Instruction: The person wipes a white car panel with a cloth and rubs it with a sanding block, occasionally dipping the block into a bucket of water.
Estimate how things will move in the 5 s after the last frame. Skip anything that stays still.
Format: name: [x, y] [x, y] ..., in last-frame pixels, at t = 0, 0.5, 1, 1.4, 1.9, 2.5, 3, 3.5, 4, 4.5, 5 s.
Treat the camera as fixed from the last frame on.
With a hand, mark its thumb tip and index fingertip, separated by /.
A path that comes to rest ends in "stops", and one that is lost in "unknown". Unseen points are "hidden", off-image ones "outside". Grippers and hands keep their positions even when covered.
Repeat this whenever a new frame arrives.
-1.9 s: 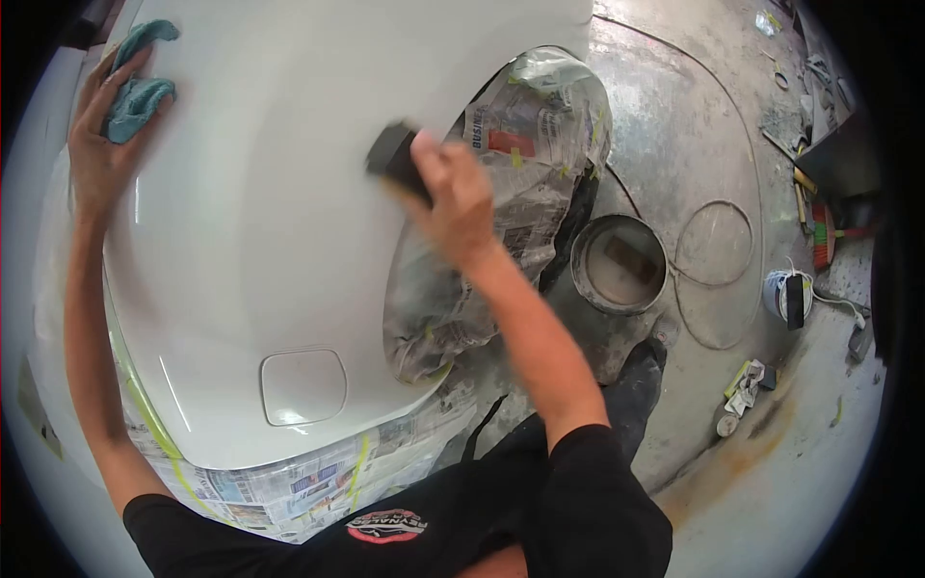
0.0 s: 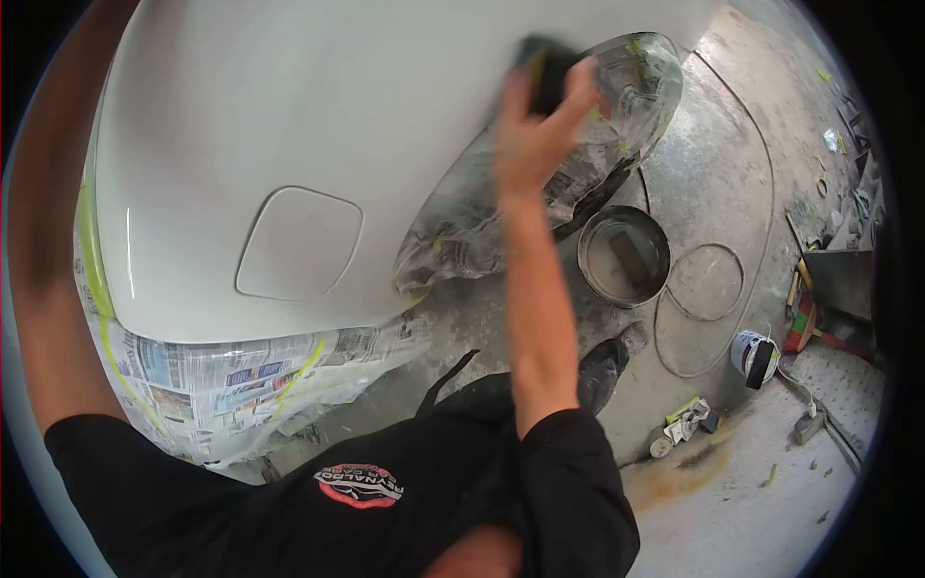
black sanding block: hidden hidden [550, 63] [662, 8] [676, 16] [642, 224] [626, 245] [615, 264] [624, 233] [600, 57] [480, 123]

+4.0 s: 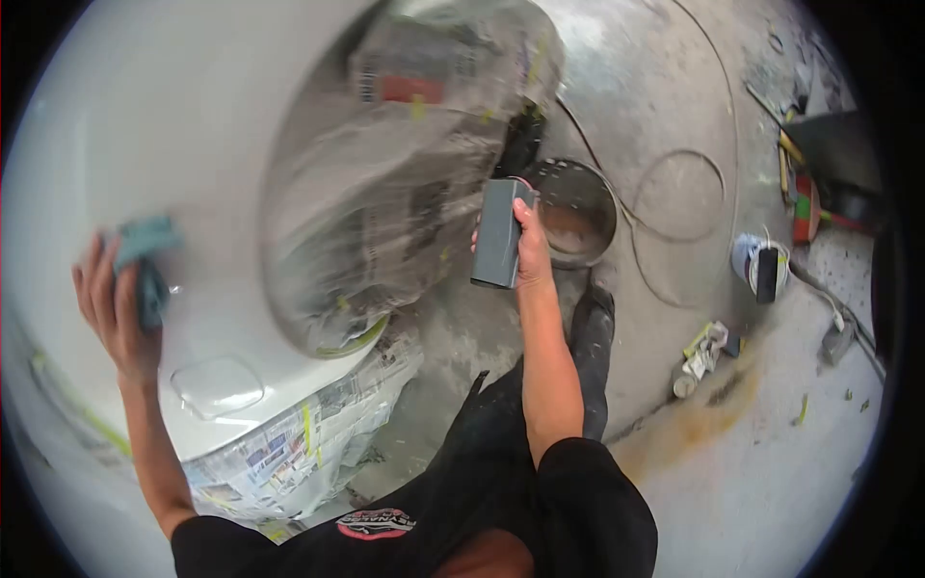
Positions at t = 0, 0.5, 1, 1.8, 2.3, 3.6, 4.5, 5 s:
black sanding block: [500, 231] [255, 151] [233, 277] [242, 317] [235, 318] [249, 199] [341, 27] [260, 119]
right hand: [517, 200]/[501, 189] [235, 170]/[259, 103] [239, 277]/[228, 261] [239, 320]/[234, 311] [233, 305]/[225, 299] [236, 206]/[249, 175] [307, 36]/outside [243, 139]/[278, 76]

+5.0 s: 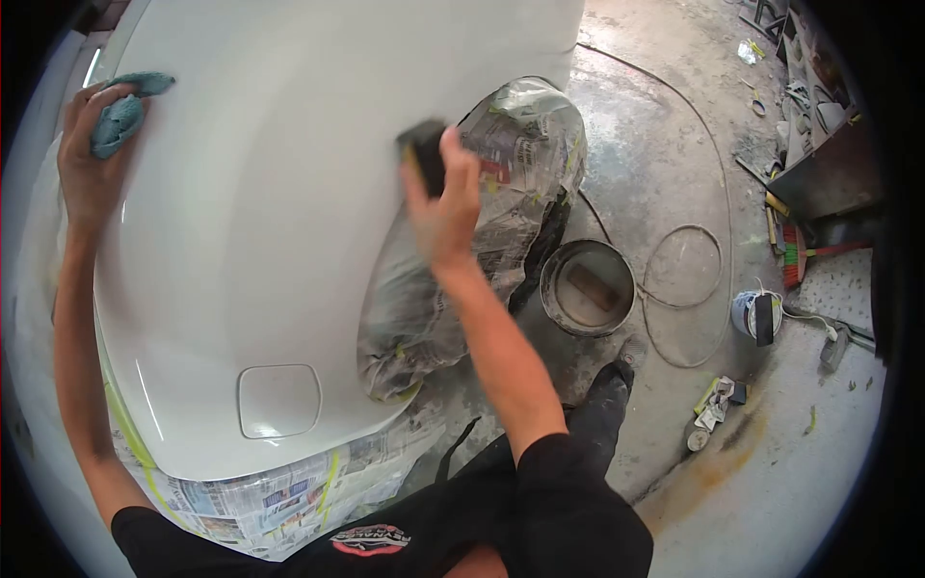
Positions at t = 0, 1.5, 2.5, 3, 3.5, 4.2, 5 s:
black sanding block: [425, 156] [508, 76] [449, 118] [398, 211] [355, 302] [455, 146] [434, 157]
right hand: [403, 167]/[449, 129] [492, 68]/[529, 62] [424, 124]/[474, 92] unknown

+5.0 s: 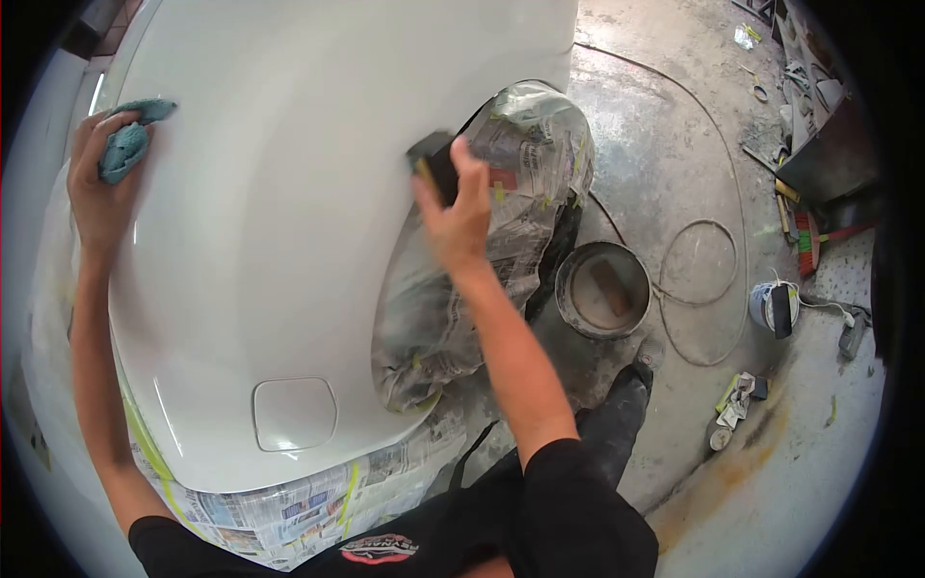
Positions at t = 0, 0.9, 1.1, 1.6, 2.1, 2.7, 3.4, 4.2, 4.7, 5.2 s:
black sanding block: [435, 168] [426, 147] [490, 67] [448, 106] [384, 172] [454, 141] [479, 120] [419, 216] [380, 285] [422, 191]
right hand: [423, 162]/[468, 127] [410, 162]/[447, 119] [467, 70]/[509, 50] [426, 116]/[468, 80] [376, 190]/[402, 145] [436, 146]/[480, 113] [464, 110]/[508, 93] unknown

